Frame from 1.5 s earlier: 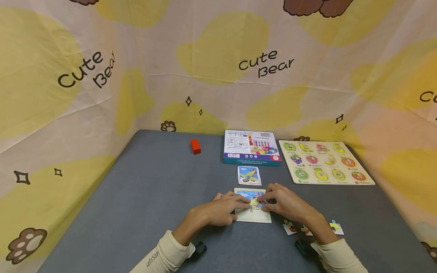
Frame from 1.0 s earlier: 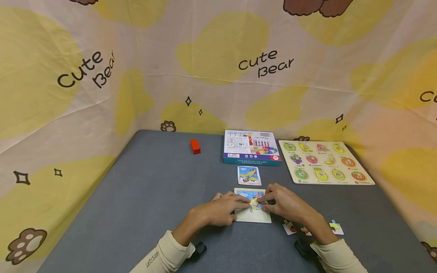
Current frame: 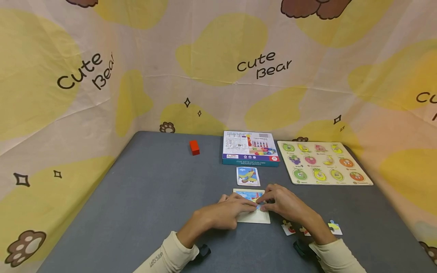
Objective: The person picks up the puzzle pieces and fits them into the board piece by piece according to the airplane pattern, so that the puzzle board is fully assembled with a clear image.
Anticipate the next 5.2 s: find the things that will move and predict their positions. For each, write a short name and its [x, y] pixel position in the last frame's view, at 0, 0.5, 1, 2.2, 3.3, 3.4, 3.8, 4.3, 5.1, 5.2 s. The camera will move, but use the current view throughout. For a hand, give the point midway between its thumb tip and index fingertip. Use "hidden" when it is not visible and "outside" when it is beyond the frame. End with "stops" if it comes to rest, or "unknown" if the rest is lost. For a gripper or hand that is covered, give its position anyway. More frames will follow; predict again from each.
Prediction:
white and red corner jigsaw piece: [288, 228] [288, 228] [288, 228] [274, 219] [243, 214] stops
right hand: [256, 207] [261, 209] [281, 226] [272, 222] [242, 215] [242, 215] [240, 216] [240, 215] [242, 215] [244, 215]

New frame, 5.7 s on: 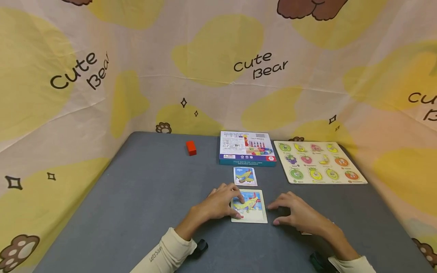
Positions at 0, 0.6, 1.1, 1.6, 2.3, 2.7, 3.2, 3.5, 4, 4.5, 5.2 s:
red, yellow and white jigsaw piece: [305, 233] [305, 230] [305, 229] [304, 227] [303, 228] [298, 222] [272, 214] [260, 213] [250, 214] stops
right hand: [267, 217] [291, 224] [301, 230] [302, 231] [304, 232] [298, 226] [272, 216] [260, 215] [249, 216] stops

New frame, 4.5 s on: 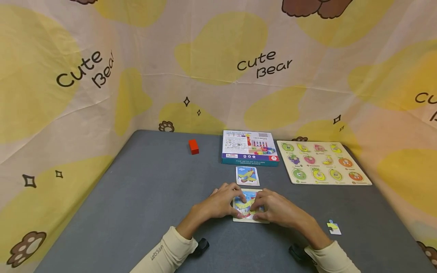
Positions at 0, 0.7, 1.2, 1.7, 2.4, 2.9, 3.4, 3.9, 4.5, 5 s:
white, yellow and blue corner jigsaw piece: [334, 227] [334, 227] [334, 227] [334, 227] [334, 227] [334, 227] [334, 228] [330, 227] [296, 216] [270, 213]
right hand: [249, 216] [249, 214] [252, 212] [279, 212] [316, 222] [329, 228] [333, 232] [329, 231] [294, 218] [268, 215]

